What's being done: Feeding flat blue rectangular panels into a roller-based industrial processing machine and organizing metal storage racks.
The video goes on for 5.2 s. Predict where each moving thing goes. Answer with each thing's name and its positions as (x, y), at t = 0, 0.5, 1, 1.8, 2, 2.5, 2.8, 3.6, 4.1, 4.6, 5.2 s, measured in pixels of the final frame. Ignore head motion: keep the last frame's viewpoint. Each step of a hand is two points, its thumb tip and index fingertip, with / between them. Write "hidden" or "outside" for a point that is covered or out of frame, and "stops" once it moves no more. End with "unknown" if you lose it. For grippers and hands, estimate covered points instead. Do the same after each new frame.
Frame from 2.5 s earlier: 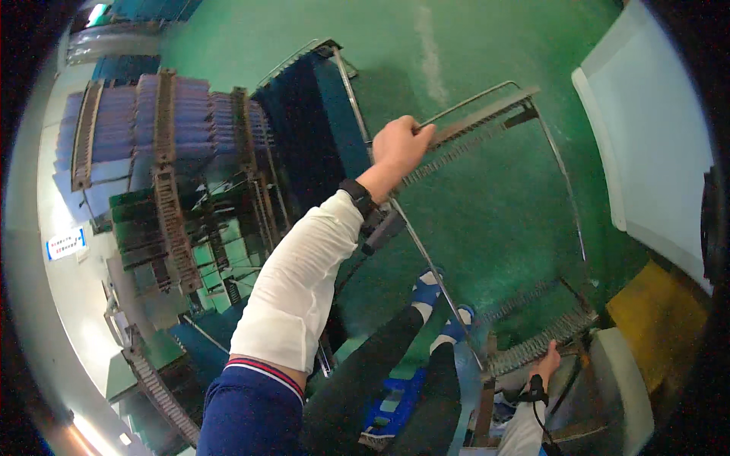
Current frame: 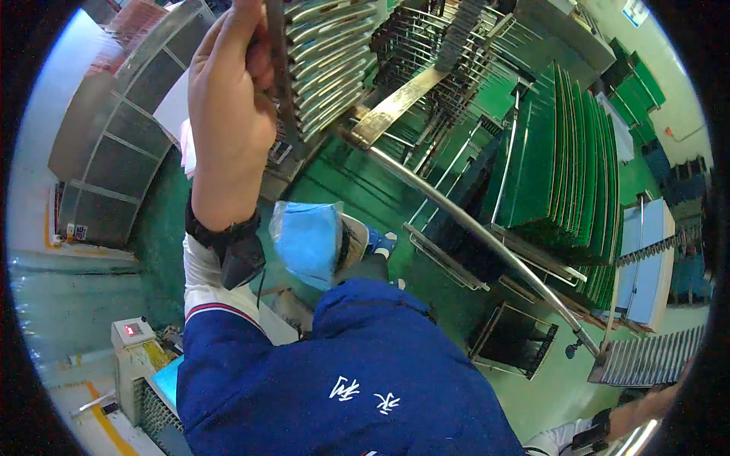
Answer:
empty slotted metal rack: (513, 194) (481, 122) (480, 59) (450, 17) (448, 35) (443, 38) (447, 32) (447, 32) hidden hidden hidden
left hand: (233, 7)/(266, 1) outside/(181, 1) outside outside outside outside outside (407, 208)/(405, 207) (461, 335)/(457, 333) (499, 337)/(494, 335) (494, 307)/(488, 302)

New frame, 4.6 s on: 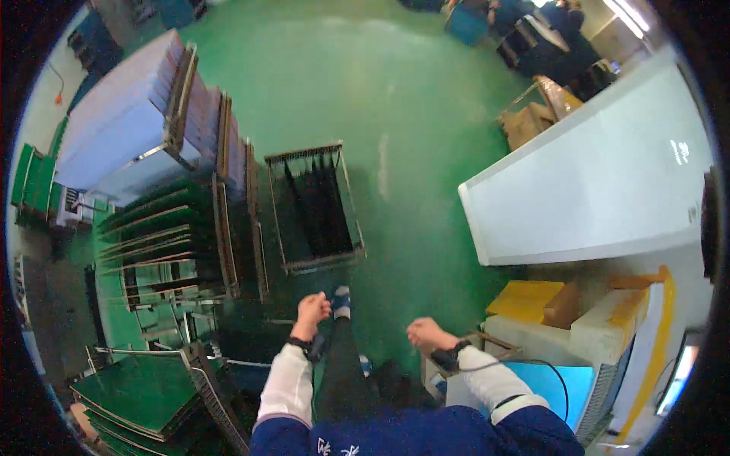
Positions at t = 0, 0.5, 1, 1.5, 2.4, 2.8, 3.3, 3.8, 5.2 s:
metal rack loaded with dark blue panels: (316, 209) (316, 209) (316, 207) (358, 217) (452, 284) (444, 283) stops
left hand: (322, 294)/(325, 300) (297, 275)/(298, 279) (289, 273)/(284, 279) (311, 281)/(312, 287) (389, 281)/(381, 266) (350, 282)/(342, 270) (359, 293)/(356, 289) (328, 300)/(323, 295) (445, 375)/(445, 365)
right hand: (408, 329)/(408, 332) (374, 253)/(377, 255) (354, 241)/(357, 240) (388, 259)/(390, 258) (400, 350)/(400, 352) (387, 347)/(385, 349) (405, 379)/(405, 383) (448, 385)/(443, 392) outside

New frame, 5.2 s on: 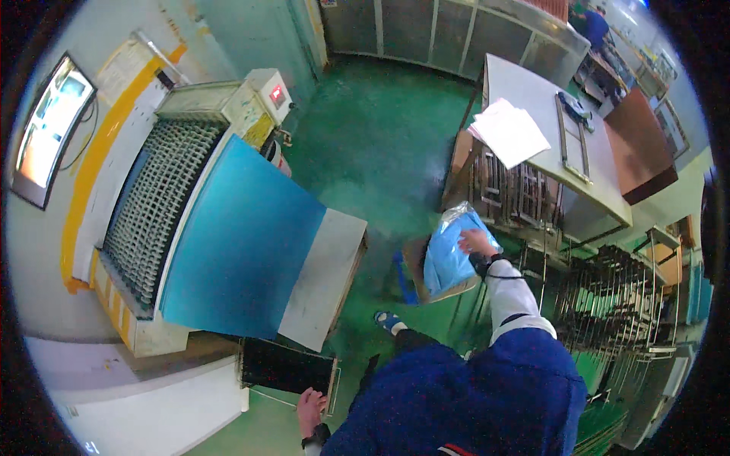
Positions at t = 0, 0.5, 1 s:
left hand: (316, 393)/(313, 388) (315, 386)/(316, 384) (311, 375)/(311, 374)
right hand: (461, 232)/(460, 237) (465, 246)/(462, 250) (490, 212)/(483, 220)

